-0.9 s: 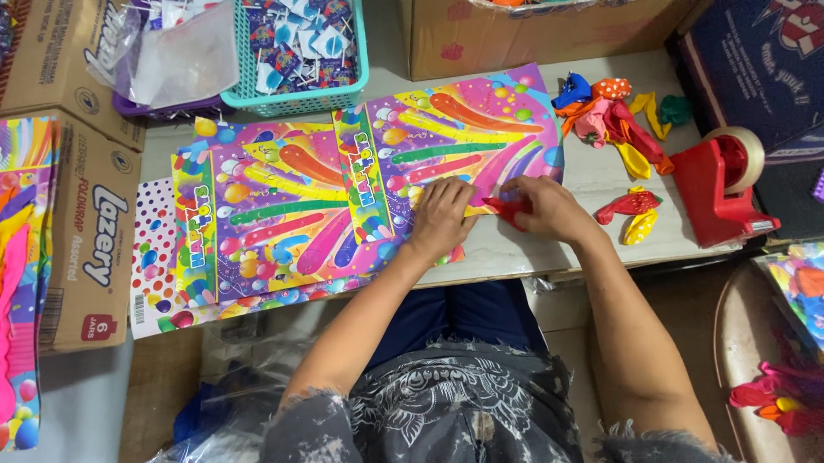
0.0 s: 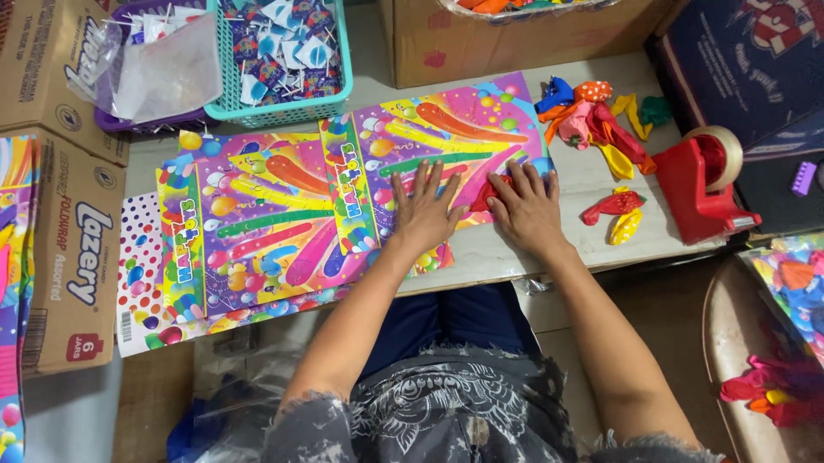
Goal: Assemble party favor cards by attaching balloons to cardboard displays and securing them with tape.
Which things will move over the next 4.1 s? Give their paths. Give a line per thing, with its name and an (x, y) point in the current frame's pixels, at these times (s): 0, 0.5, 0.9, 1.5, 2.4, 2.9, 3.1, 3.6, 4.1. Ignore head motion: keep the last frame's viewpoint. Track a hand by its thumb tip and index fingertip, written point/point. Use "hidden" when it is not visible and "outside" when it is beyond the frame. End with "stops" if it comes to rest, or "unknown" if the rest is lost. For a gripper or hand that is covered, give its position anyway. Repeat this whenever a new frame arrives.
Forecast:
plain yellow balloon: (617, 161) (617, 161) (612, 142) (553, 160) (480, 192) (482, 194) (477, 185) stops
left hand: (464, 208)/(457, 179) (478, 172)/(478, 144) (477, 172)/(482, 146) (486, 174)/(478, 134) (454, 227)/(454, 198) (446, 210)/(449, 204) (451, 204)/(453, 198) (449, 206)/(452, 195) (447, 210)/(451, 197)
right hand: (489, 200)/(492, 177) (624, 146)/(617, 134) (605, 153)/(610, 141) (542, 152)/(533, 136) (468, 198)/(470, 188) (470, 192)/(468, 184) (476, 189)/(470, 182) (477, 187)/(467, 185) (472, 196)/(463, 192)

